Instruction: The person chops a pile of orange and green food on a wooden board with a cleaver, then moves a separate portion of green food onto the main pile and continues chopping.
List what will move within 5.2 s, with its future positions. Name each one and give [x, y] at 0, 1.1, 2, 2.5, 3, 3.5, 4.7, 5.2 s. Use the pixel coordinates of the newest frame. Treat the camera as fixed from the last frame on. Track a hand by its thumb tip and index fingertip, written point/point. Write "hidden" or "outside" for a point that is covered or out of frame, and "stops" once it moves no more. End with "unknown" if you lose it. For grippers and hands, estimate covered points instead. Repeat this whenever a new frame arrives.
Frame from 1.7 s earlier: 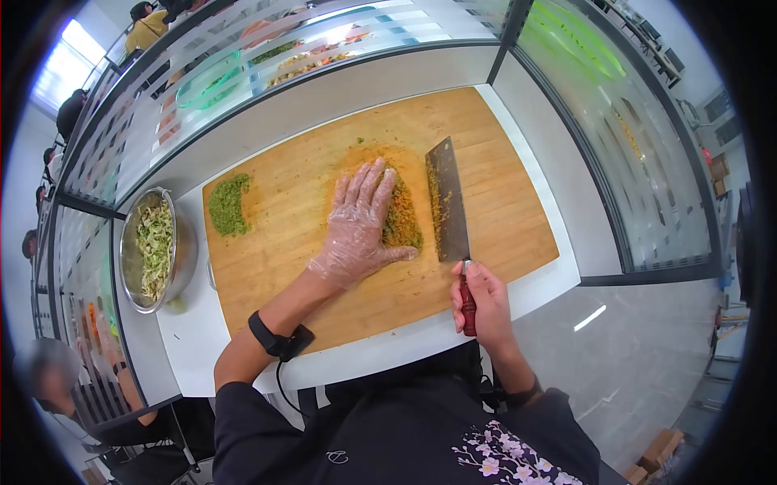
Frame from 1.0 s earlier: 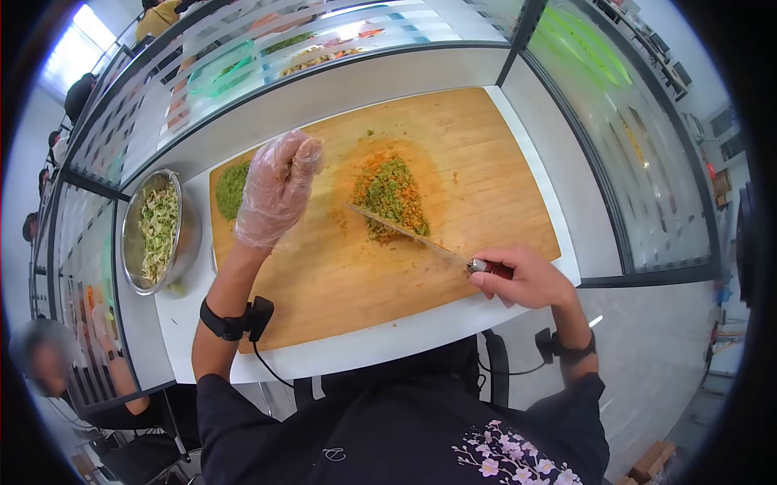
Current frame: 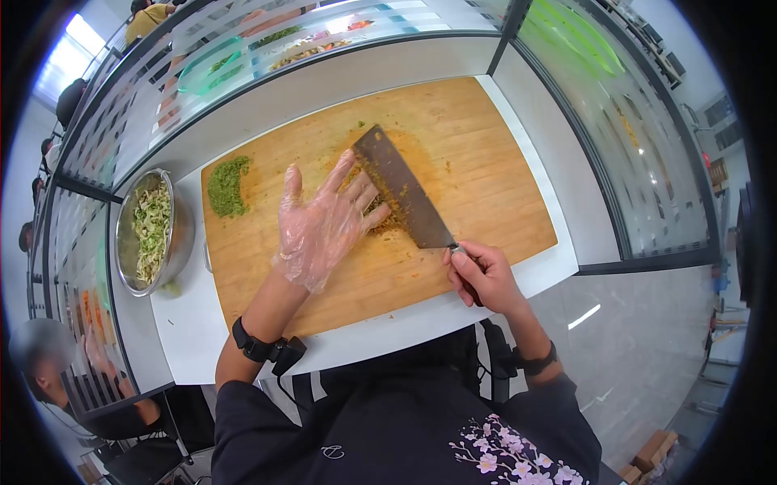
cleaver with red handle: [409, 198] [413, 190] [408, 225] [423, 219] [421, 213] [425, 207] [430, 197] [424, 206]
left hand: [296, 165]/[361, 152] [286, 155]/[355, 144] [403, 238]/[369, 226] [409, 231]/[376, 225] [410, 224]/[381, 219] [410, 217]/[387, 211] [413, 209]/[386, 200] [410, 218]/[371, 212]
right hand: [454, 257]/[445, 265] [451, 254]/[438, 266] [455, 228]/[468, 229] [450, 189]/[475, 216] [455, 180]/[474, 208] [457, 173]/[474, 204] [460, 166]/[475, 191] [452, 174]/[479, 207]

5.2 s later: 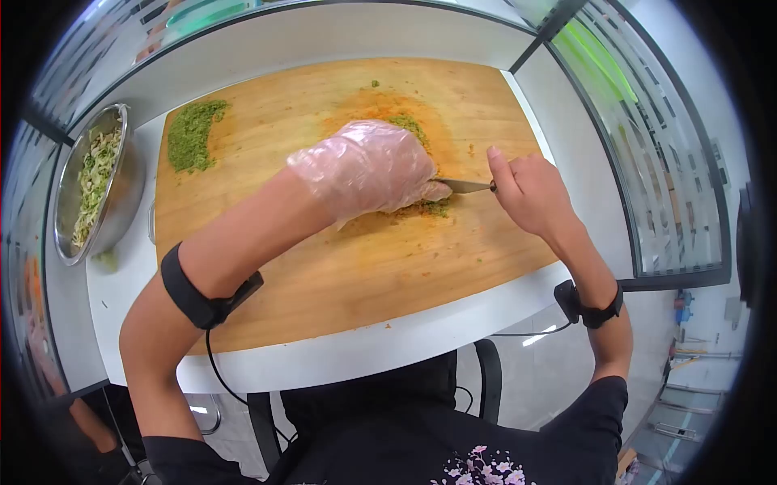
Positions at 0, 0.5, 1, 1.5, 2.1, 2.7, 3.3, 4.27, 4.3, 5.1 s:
cleaver with red handle: [454, 186] [446, 167] [448, 165] [452, 167] [462, 164] [450, 160] [448, 145] [457, 138] [457, 137] [453, 128]
left hand: [438, 197]/[385, 182] [435, 182]/[398, 170] [437, 177]/[395, 169] [435, 178]/[399, 170] [447, 167]/[401, 162] [439, 167]/[393, 160] [440, 149]/[402, 144] [447, 140]/[407, 131] [444, 139]/[406, 131] [445, 124]/[399, 119]
right hand: [493, 153]/[513, 198] [494, 133]/[521, 176] [499, 129]/[517, 170] [500, 132]/[514, 173] [499, 129]/[510, 166] [497, 126]/[509, 162] [499, 116]/[515, 148] [492, 111]/[502, 143] [492, 110]/[503, 143] [486, 94]/[498, 128]

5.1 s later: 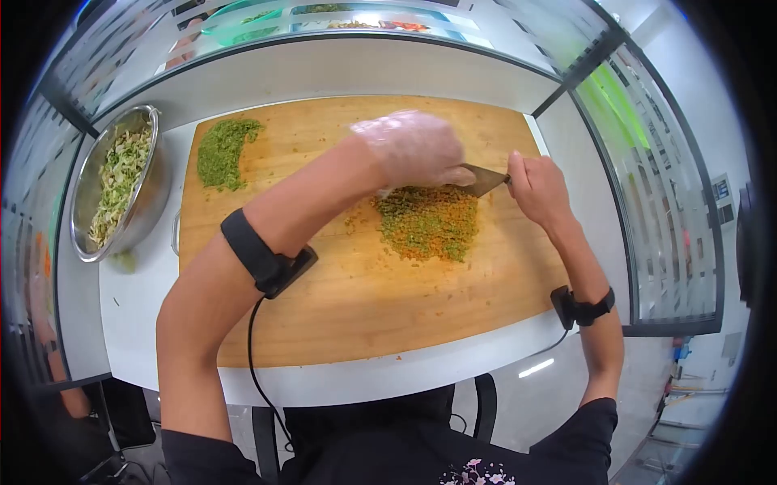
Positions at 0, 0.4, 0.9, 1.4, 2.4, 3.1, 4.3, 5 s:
cleaver with red handle: [478, 179] [475, 175] [468, 163] [470, 164] [470, 143] [468, 139] [467, 123] [476, 102]
left hand: [472, 179]/[430, 168] [468, 175]/[427, 165] [459, 169]/[422, 160] [463, 166]/[425, 154] [461, 147]/[427, 141] [466, 137]/[427, 131] [459, 120]/[432, 115] [465, 100]/[430, 90]
right hand: [511, 149]/[519, 180] [511, 149]/[520, 180] [511, 132]/[525, 165] [510, 140]/[519, 169] [510, 119]/[521, 152] [509, 116]/[518, 148] [506, 106]/[515, 132] [514, 82]/[519, 116]

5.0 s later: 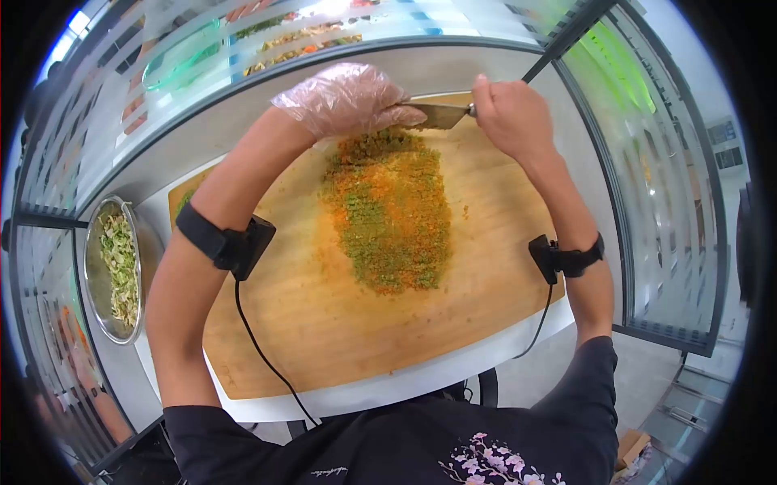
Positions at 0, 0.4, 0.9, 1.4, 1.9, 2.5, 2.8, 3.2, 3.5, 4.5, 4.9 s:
cleaver with red handle: [432, 115] [426, 136] [447, 204] [451, 203] [416, 109] [446, 188] [460, 250] [455, 285] [441, 273] [445, 256] [447, 250]
pile of minced orange and green vegetables: [388, 212] [388, 212] [396, 240] [393, 224] [393, 224] [395, 235] [405, 253] stops
left hand: [416, 122]/[377, 112] [411, 140]/[380, 129] [430, 220]/[385, 204] [434, 216]/[387, 199] [406, 118]/[375, 103] [433, 200]/[388, 187] [442, 265]/[396, 249] [441, 305]/[392, 291] [428, 288]/[384, 279] [429, 273]/[391, 260] [433, 268]/[394, 250]
right hand: [477, 80]/[490, 115] [467, 103]/[482, 136] [500, 159]/[519, 203] [511, 171]/[517, 205] [461, 82]/[476, 115] [491, 142]/[510, 183] [508, 208]/[523, 241] [491, 251]/[498, 276] [493, 243]/[505, 268] [492, 226]/[504, 252] [492, 220]/[502, 249]

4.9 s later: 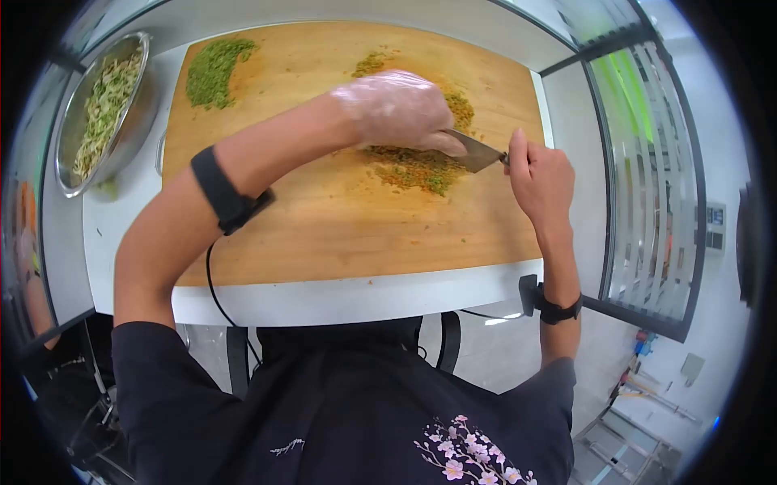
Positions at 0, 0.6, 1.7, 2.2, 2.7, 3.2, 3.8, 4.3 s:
cleaver with red handle: [471, 150] [477, 152] [479, 134] [485, 130] [483, 128] [491, 126] [495, 124] [477, 109]
left hand: [458, 157]/[421, 136] [465, 160]/[425, 137] [468, 140]/[429, 120] [479, 131]/[437, 111] [475, 127]/[437, 110] [484, 127]/[446, 109] [497, 120]/[464, 99] [472, 107]/[438, 89]
right hand: [518, 136]/[516, 172] [518, 135]/[516, 169] [530, 119]/[531, 151] [521, 119]/[521, 146] [520, 113]/[519, 141] [521, 114]/[514, 139] [523, 116]/[516, 140] [521, 102]/[521, 124]

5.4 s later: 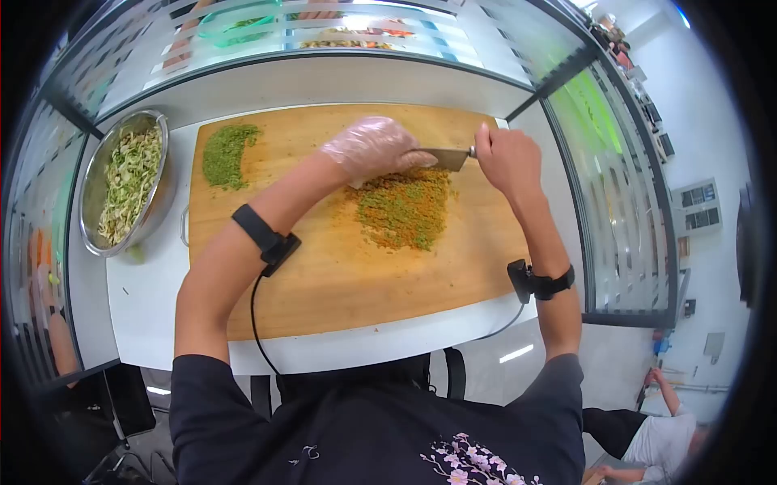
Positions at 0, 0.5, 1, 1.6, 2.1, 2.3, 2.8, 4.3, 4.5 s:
cleaver with red handle: [441, 159] [441, 156] [438, 152] [448, 159] [445, 156] [465, 148] [450, 183] [407, 175] [430, 154]
left hand: [429, 164]/[396, 158] [433, 161]/[395, 158] [430, 158]/[398, 153] [442, 162]/[402, 155] [444, 144]/[420, 108] [379, 125]/[366, 100] [356, 149]/[346, 130] [261, 127]/[293, 119] [263, 127]/[293, 119]
right hand: [480, 131]/[488, 157] [482, 129]/[488, 156] [480, 127]/[488, 155] [478, 139]/[480, 163] [475, 153]/[503, 186] [509, 174]/[512, 210] [490, 214]/[496, 237] [451, 169]/[479, 175] [476, 176]/[493, 191]

